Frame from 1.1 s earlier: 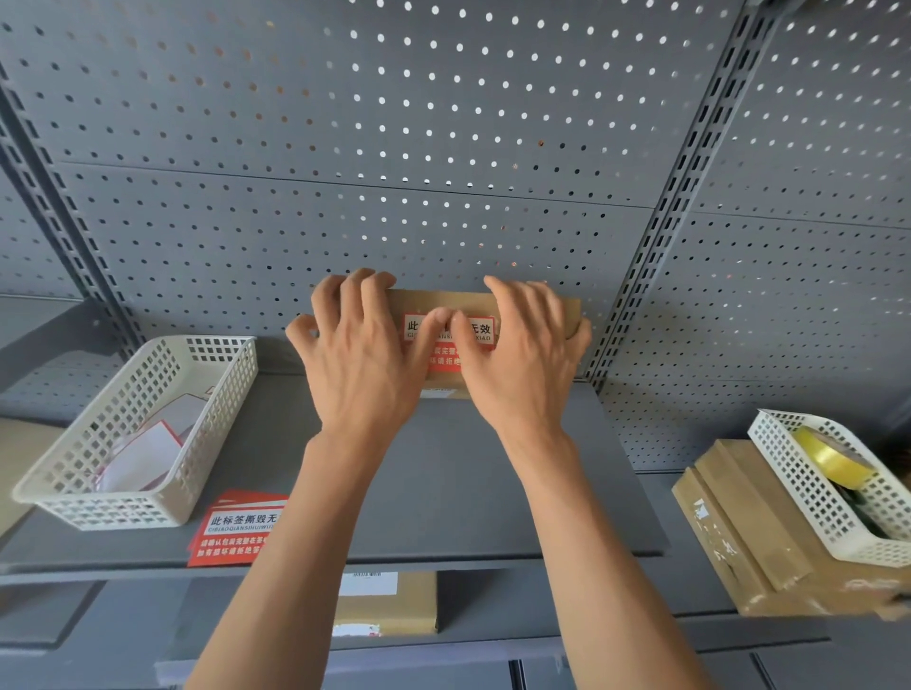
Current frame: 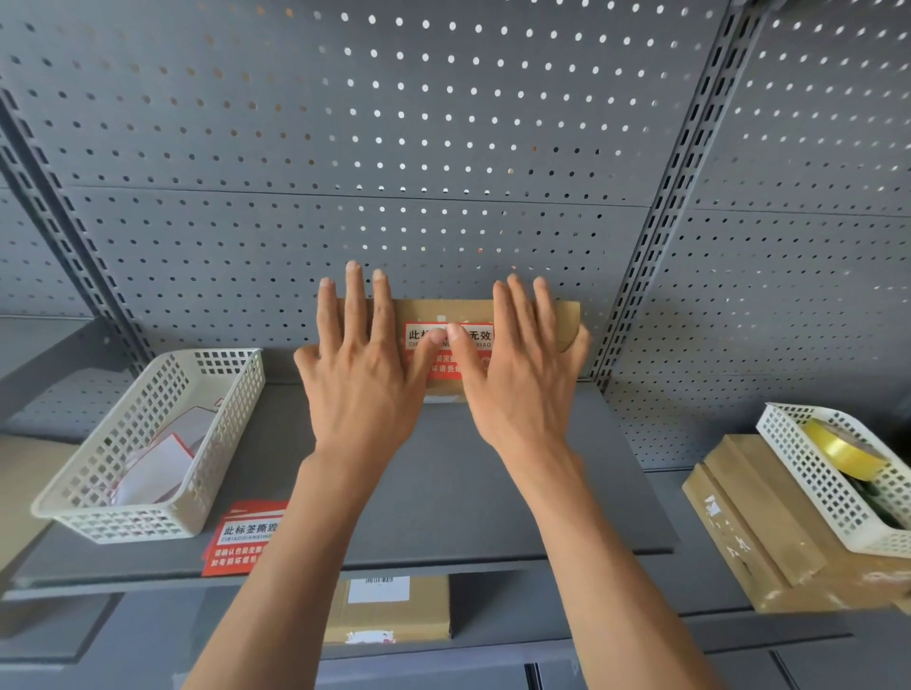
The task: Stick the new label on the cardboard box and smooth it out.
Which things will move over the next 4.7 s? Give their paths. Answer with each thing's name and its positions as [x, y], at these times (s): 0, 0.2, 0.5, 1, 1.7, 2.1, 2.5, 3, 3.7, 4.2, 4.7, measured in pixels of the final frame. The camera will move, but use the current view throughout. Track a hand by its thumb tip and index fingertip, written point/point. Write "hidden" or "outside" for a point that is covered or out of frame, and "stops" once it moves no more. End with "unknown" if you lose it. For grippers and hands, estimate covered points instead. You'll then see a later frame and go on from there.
left hand: [435, 329]/[375, 280] [429, 328]/[377, 279] [411, 324]/[381, 276] [447, 330]/[386, 271] [416, 331]/[391, 259] [447, 343]/[392, 261] [431, 360]/[397, 265] [425, 299]/[402, 265] [445, 330]/[400, 266] [442, 344]/[397, 277] [431, 373]/[396, 299]
right hand: [459, 322]/[506, 287] [471, 321]/[509, 287] [495, 318]/[511, 284] [474, 312]/[506, 275] [504, 309]/[501, 270] [465, 326]/[489, 269] [496, 320]/[494, 272] [485, 293]/[491, 265] [470, 330]/[484, 270] [467, 341]/[486, 273] [528, 366]/[494, 304]

